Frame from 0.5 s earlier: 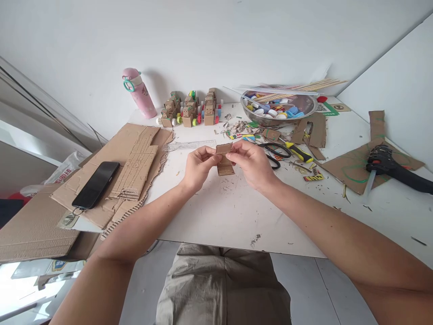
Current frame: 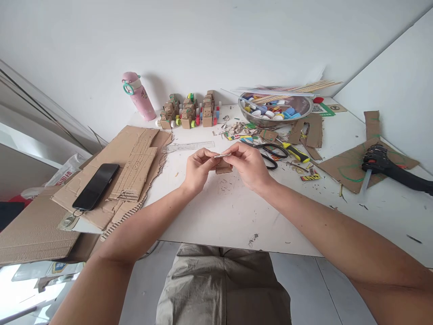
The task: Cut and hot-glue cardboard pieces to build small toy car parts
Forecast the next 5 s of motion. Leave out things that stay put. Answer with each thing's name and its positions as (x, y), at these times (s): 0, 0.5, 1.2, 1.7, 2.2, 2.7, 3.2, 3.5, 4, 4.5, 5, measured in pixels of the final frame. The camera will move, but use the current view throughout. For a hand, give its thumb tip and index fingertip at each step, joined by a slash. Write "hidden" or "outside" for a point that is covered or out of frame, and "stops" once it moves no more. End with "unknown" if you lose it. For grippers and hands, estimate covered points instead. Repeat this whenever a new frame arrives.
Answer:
left hand: (224, 156)/(211, 159) (223, 151)/(226, 160) (227, 165)/(225, 150) (231, 166)/(231, 150) (238, 170)/(233, 159) (241, 169)/(227, 172) (243, 166)/(228, 165) (243, 168)/(228, 168) (244, 171)/(233, 167) (228, 158)/(222, 151) (227, 166)/(218, 155)
right hand: (221, 157)/(225, 158) (225, 154)/(226, 156) (220, 155)/(216, 161) (214, 158)/(218, 161) (212, 159)/(218, 164) (211, 161)/(217, 167) (213, 159)/(225, 164) (215, 158)/(231, 165) (215, 157)/(232, 167) (220, 145)/(227, 157) (218, 167)/(211, 152)

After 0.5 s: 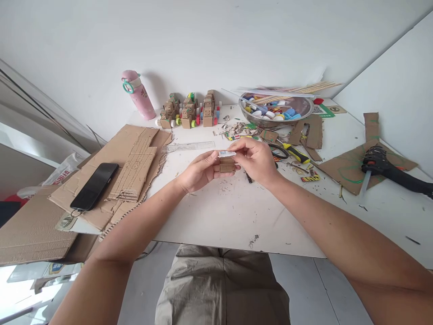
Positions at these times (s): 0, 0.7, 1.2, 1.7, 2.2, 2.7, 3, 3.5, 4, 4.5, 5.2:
left hand: (224, 151)/(227, 160) (227, 165)/(225, 150) (231, 167)/(232, 150) (239, 171)/(233, 160) (242, 169)/(228, 172) (244, 166)/(228, 166) (244, 169)/(229, 168) (246, 172)/(233, 168) (229, 158)/(222, 151) (227, 166)/(218, 156) (218, 171)/(217, 164)
right hand: (225, 155)/(226, 156) (221, 156)/(217, 161) (215, 158)/(219, 161) (212, 160)/(219, 164) (211, 161)/(218, 167) (214, 159)/(226, 164) (216, 158)/(231, 166) (216, 157)/(233, 168) (221, 145)/(228, 157) (219, 167)/(212, 152) (221, 168)/(216, 158)

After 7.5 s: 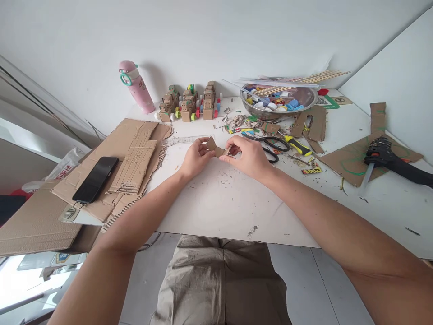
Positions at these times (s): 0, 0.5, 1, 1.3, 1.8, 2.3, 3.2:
small cardboard strip with printed back: (216, 148) (219, 154) (222, 157) (221, 156) (224, 158) (221, 164) (220, 168)
left hand: (214, 153)/(209, 142) (222, 152)/(206, 150) (224, 151)/(210, 154) (221, 150)/(210, 154) (224, 149)/(214, 151) (222, 153)/(220, 155) (229, 154)/(218, 158)
right hand: (215, 158)/(224, 153) (214, 149)/(223, 148) (217, 152)/(225, 151) (217, 152)/(223, 151) (219, 150)/(224, 151) (217, 155)/(224, 153) (219, 163)/(226, 156)

